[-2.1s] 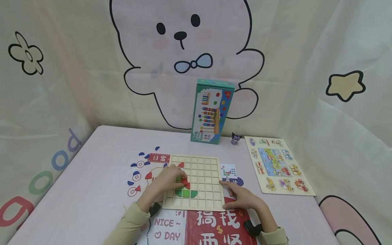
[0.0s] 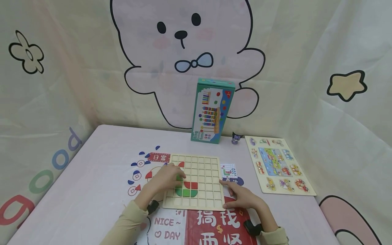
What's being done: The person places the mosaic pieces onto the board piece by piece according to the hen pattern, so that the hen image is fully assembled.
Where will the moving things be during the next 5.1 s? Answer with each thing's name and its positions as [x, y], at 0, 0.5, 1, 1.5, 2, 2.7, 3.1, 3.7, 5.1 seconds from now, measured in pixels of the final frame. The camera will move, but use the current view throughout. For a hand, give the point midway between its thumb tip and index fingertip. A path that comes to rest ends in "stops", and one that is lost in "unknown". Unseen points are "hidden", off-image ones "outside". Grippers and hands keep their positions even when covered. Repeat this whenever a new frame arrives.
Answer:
red quarter-circle mosaic piece: [149, 175] [149, 175] [149, 175] [146, 175] [146, 176] [152, 177] [162, 178] [175, 179] [198, 185]
left hand: [186, 182] [172, 179] [160, 178] [152, 178] [149, 177] [155, 179] [164, 179] [179, 180] [201, 188]

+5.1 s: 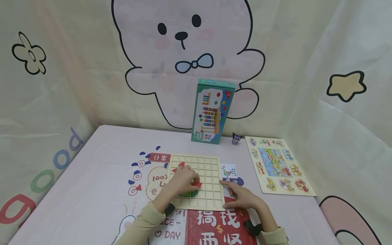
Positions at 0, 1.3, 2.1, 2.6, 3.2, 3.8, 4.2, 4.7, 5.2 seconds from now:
left hand: [201, 188] [204, 188] [198, 185] [185, 184] [166, 184] [150, 188] [145, 188] [141, 189] [145, 189]

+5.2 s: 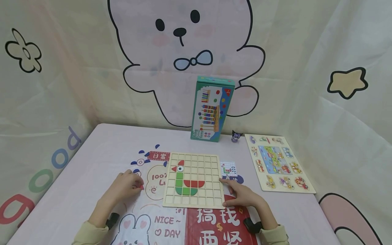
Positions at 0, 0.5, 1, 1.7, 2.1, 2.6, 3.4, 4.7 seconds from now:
red triangle mosaic piece: [141, 187] [151, 188] [163, 189] [178, 192] [184, 195] [186, 200] stops
left hand: [144, 188] [154, 190] [166, 190] [181, 194] [187, 197] [190, 200] [191, 202] [150, 186]

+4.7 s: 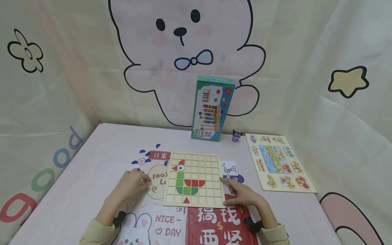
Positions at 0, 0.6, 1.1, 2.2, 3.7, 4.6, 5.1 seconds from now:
blue semicircle mosaic piece: [131, 180] [131, 180] [132, 180] [153, 179] [185, 178] [200, 174] [203, 175]
left hand: [151, 185] [137, 182] [134, 181] [157, 181] [189, 181] [204, 177] [206, 177]

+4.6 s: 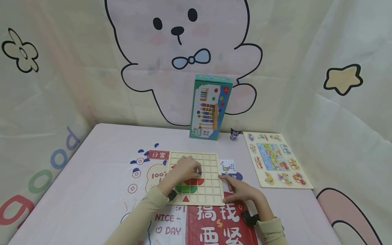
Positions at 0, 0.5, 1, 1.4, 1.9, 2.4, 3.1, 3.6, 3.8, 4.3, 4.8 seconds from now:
left hand: [203, 176] [205, 175] [205, 176] [205, 175] [197, 170] [184, 169] [159, 173] [145, 173] [143, 173] [134, 170] [137, 170]

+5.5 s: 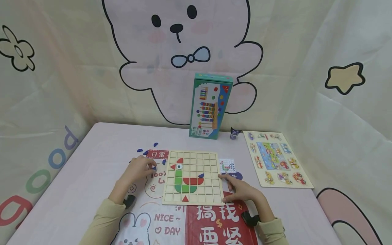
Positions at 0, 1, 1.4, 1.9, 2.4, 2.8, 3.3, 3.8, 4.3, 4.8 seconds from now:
blue semicircle mosaic piece: [154, 168] [179, 166] [185, 165] [194, 165] [203, 166] [207, 166] [208, 167] [208, 168] stops
left hand: [157, 170] [183, 169] [190, 167] [198, 167] [206, 170] [211, 169] [212, 169] [211, 169] [211, 169] [203, 167]

